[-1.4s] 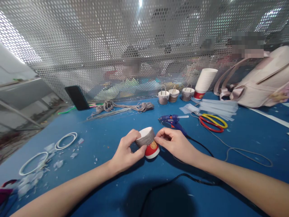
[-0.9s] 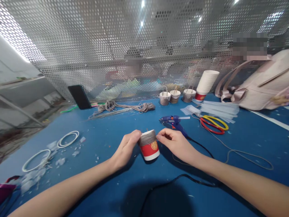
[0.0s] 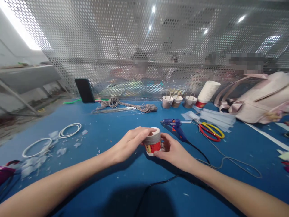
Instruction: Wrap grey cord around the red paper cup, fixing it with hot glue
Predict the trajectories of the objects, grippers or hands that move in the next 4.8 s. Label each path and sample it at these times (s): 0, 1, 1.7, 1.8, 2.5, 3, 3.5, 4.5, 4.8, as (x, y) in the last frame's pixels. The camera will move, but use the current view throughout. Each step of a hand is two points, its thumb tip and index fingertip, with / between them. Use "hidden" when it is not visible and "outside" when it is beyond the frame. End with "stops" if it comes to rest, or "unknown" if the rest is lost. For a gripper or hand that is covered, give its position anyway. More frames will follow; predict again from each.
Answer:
long grey cord: (225, 157) (224, 158) (226, 158) (226, 158) (228, 157) (227, 156) (227, 156) (228, 156) (232, 155)
left hand: (148, 130)/(158, 131) (150, 137)/(154, 131) (153, 144)/(152, 143) (152, 143)/(152, 142) (151, 148)/(154, 145) (155, 147)/(152, 146) (154, 148)/(152, 148) (153, 149)/(151, 151) (152, 145)/(148, 149)
right hand: (153, 153)/(153, 136) (155, 148)/(158, 134) (153, 152)/(156, 135) (154, 151)/(157, 136) (162, 143)/(162, 147) (161, 147)/(160, 146) (162, 148)/(161, 153) (160, 151)/(162, 154) (159, 146)/(162, 151)

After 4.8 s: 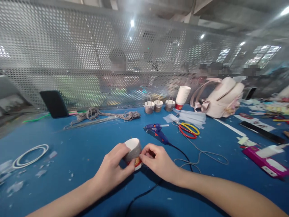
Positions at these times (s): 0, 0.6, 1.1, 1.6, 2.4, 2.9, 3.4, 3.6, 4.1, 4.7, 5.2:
red paper cup wrapped in grey cord: (133, 153) (128, 142) (134, 150) (135, 152) (135, 151) (135, 151) (135, 151) (135, 151) (136, 153) (136, 155) (136, 156)
blue hot glue gun: (156, 130) (156, 130) (156, 130) (158, 130) (161, 165) (161, 170) (160, 172) (161, 170) (163, 170) (165, 164) (167, 164)
long grey cord: (201, 152) (188, 163) (181, 166) (177, 164) (199, 156) stops
left hand: (133, 157)/(129, 162) (125, 146)/(122, 151) (131, 153)/(128, 157) (133, 156)/(130, 159) (133, 157)/(132, 160) (133, 157)/(132, 160) (133, 157)/(132, 160) (133, 157)/(132, 160) (133, 158)/(132, 160) (131, 159)/(131, 162) (131, 160)/(131, 161)
right hand: (140, 156)/(143, 161) (138, 207)/(135, 202) (172, 137)/(172, 136) (155, 135)/(155, 136) (157, 172)/(160, 173) (158, 176)/(159, 173) (159, 178)/(160, 176) (160, 176)/(160, 175) (158, 176)/(161, 175) (159, 169)/(168, 177) (160, 167)/(172, 177)

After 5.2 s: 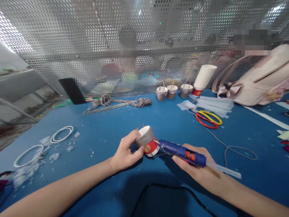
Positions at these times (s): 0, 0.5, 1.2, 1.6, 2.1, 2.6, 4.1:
red paper cup wrapped in grey cord: (148, 141) (148, 142) (147, 143) (144, 137) (144, 135) (144, 136) (147, 142)
blue hot glue gun: (182, 153) (183, 146) (185, 143) (179, 115) (170, 118) stops
long grey cord: (227, 147) (228, 147) (226, 153) (195, 161) (191, 158) (225, 149) (224, 148)
left hand: (143, 145)/(143, 146) (141, 146)/(142, 146) (141, 145)/(141, 144) (138, 140)/(137, 140) (139, 139)/(139, 140) (143, 142)/(142, 144) (144, 145)/(143, 148)
right hand: (174, 155)/(186, 165) (178, 156)/(173, 154) (178, 149)/(180, 160) (173, 119)/(171, 124) (176, 124)/(183, 126) (153, 145)/(155, 150) (154, 144)/(156, 147)

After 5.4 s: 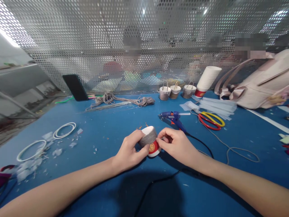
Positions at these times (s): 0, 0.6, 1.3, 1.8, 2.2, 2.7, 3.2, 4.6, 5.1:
red paper cup wrapped in grey cord: (150, 142) (150, 142) (149, 144) (151, 146) (151, 139) (150, 132) (148, 129) (145, 127) (144, 133)
long grey cord: (229, 148) (230, 149) (231, 149) (232, 150) (232, 149) (238, 153) (237, 152) (192, 160) (191, 160)
left hand: (146, 144)/(145, 146) (145, 143)/(145, 145) (144, 143)/(143, 145) (140, 134)/(143, 146) (143, 131)/(151, 130) (145, 138)/(151, 131) (146, 135)/(144, 132) (144, 135)/(141, 134) (140, 137)/(138, 140)
right hand: (158, 140)/(159, 143) (157, 140)/(159, 142) (156, 139)/(157, 141) (155, 139)/(151, 129) (156, 137)/(155, 128) (158, 136)/(155, 131) (155, 137)/(156, 134) (209, 103)/(195, 112) (186, 107)/(186, 114)

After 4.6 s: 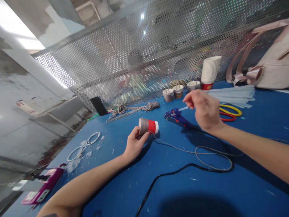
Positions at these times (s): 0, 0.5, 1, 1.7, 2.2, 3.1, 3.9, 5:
red paper cup wrapped in grey cord: (149, 127) (149, 131) (152, 134) (156, 136) (153, 135) (153, 136) (154, 136) (149, 128)
long grey cord: (199, 153) (197, 153) (197, 153) (196, 153) (208, 147) (208, 147) (194, 153) (196, 153)
left hand: (149, 133)/(147, 133) (146, 135)/(144, 138) (147, 138)/(146, 141) (151, 140)/(150, 143) (151, 139)/(151, 143) (153, 143)/(149, 146) (151, 141)/(150, 142) (150, 134)/(150, 133)
right hand: (193, 92)/(185, 104) (187, 102)/(189, 109) (189, 118)/(186, 117) (185, 122)/(184, 123) (157, 140)/(159, 143) (159, 139)/(161, 145) (168, 122)/(168, 128) (168, 118)/(169, 120)

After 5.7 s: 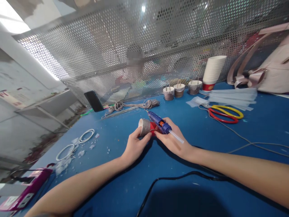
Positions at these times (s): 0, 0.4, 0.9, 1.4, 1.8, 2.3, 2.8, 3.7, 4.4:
red paper cup wrapped in grey cord: (148, 127) (147, 127) (148, 125) (149, 127) (149, 128) (149, 128) (150, 129) (151, 131) (151, 133)
blue hot glue gun: (159, 122) (161, 124) (174, 135) (171, 141) (170, 142) (171, 142) (172, 142) (176, 135) (178, 136)
left hand: (151, 133)/(152, 131) (151, 132)/(153, 128) (150, 133)/(152, 128) (149, 134)/(150, 135) (149, 134)/(148, 136) (149, 135)/(148, 137) (149, 136)/(149, 137) (149, 138)/(151, 131) (148, 139)/(149, 133)
right hand: (156, 131)/(159, 126) (156, 130)/(159, 127) (168, 141)/(172, 146) (167, 144)/(173, 150) (168, 147)/(173, 151) (168, 147)/(173, 150) (169, 146)/(174, 151) (171, 139)/(178, 146) (172, 141)/(179, 147)

